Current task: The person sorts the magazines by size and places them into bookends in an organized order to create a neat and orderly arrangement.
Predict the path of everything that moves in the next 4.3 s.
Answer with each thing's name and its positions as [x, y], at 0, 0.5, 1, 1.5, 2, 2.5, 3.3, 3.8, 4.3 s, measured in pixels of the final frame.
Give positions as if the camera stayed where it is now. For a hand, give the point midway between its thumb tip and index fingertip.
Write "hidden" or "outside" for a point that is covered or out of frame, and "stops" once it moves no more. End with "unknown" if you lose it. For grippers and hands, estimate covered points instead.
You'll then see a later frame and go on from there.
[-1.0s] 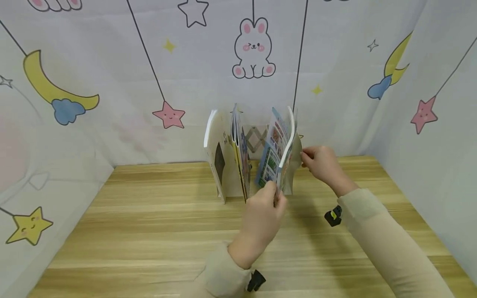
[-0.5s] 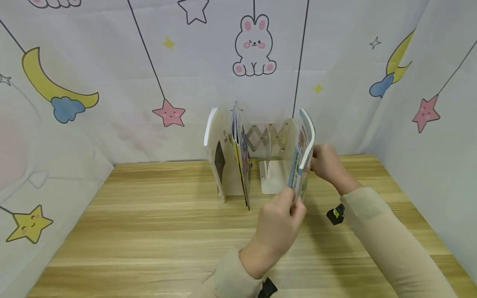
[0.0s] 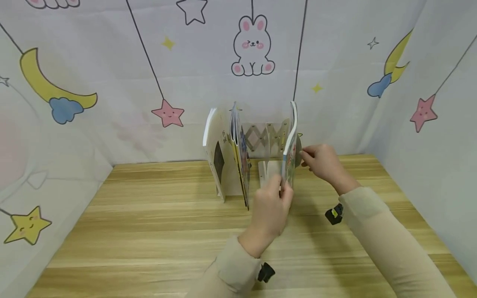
bunch of magazines with green illustrated cover: [289, 150] [282, 144] [274, 138] [273, 138] [278, 138] [277, 141] [268, 150] stops
left hand: [280, 186] [276, 171] [269, 164] [268, 160] [276, 162] [272, 166] [269, 171] [265, 175] [230, 176]
right hand: [294, 153] [294, 153] [294, 152] [294, 151] [294, 153] [294, 152] [293, 152] [295, 151] [309, 138]

